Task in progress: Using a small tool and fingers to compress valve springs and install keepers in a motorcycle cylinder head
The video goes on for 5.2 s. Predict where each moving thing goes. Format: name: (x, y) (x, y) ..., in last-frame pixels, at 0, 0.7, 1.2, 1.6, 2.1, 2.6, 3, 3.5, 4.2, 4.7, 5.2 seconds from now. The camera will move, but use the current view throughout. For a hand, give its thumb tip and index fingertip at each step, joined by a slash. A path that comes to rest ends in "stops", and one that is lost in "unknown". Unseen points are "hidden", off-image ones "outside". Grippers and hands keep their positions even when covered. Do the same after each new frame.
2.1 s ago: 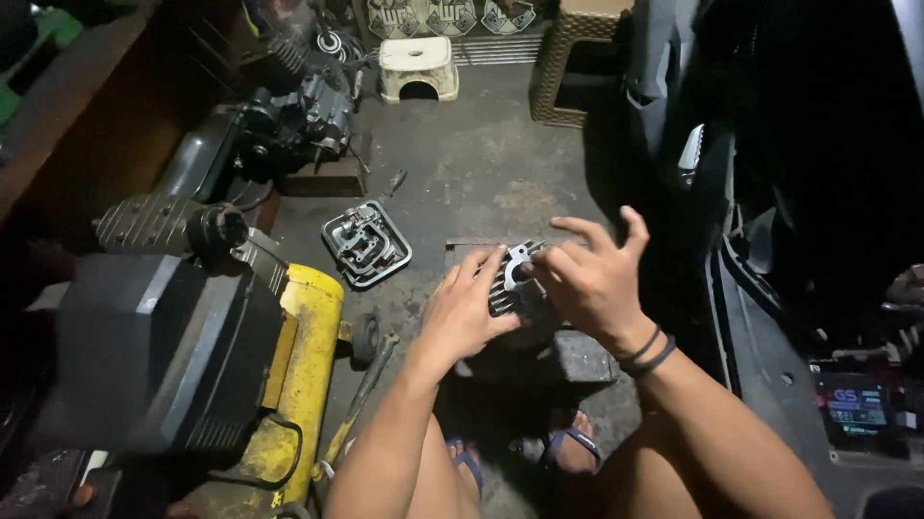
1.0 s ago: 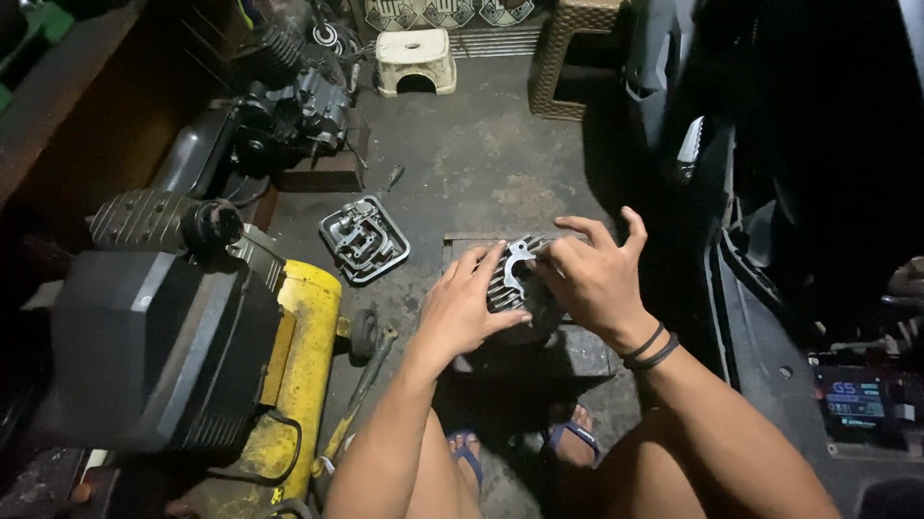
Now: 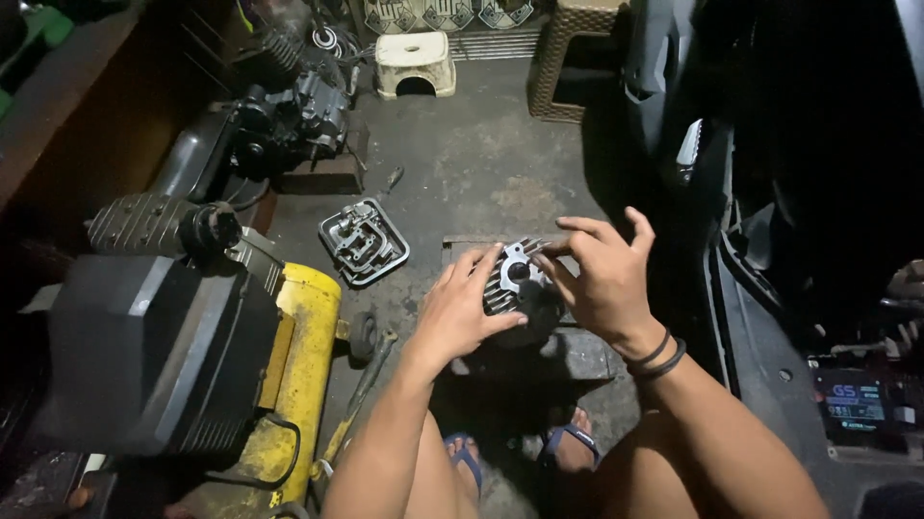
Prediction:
right hand: (539, 251)/(551, 253) (556, 253)/(562, 248) (534, 261)/(533, 252) (528, 260)/(527, 252) (536, 252)/(536, 243) (532, 255)/(531, 246) (533, 254)/(533, 247) (532, 257)/(529, 243) (538, 260)/(536, 247) stops

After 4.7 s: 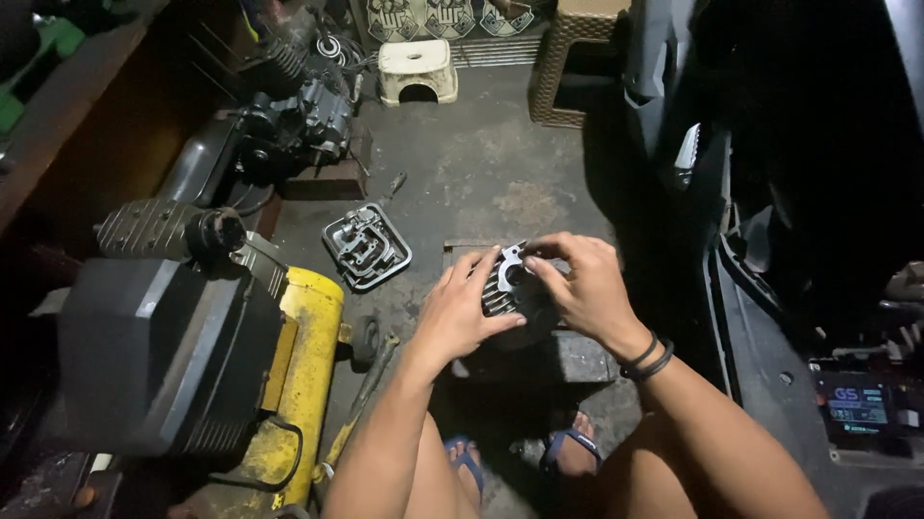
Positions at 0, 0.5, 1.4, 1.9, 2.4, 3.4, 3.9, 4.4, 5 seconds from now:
right hand: (531, 262)/(531, 248) (537, 257)/(536, 244) (541, 249)/(539, 240) (527, 265)/(525, 252) (522, 268)/(519, 257) (523, 275)/(521, 265) (522, 270)/(521, 265) (526, 267)/(521, 258) (529, 264)/(525, 258)

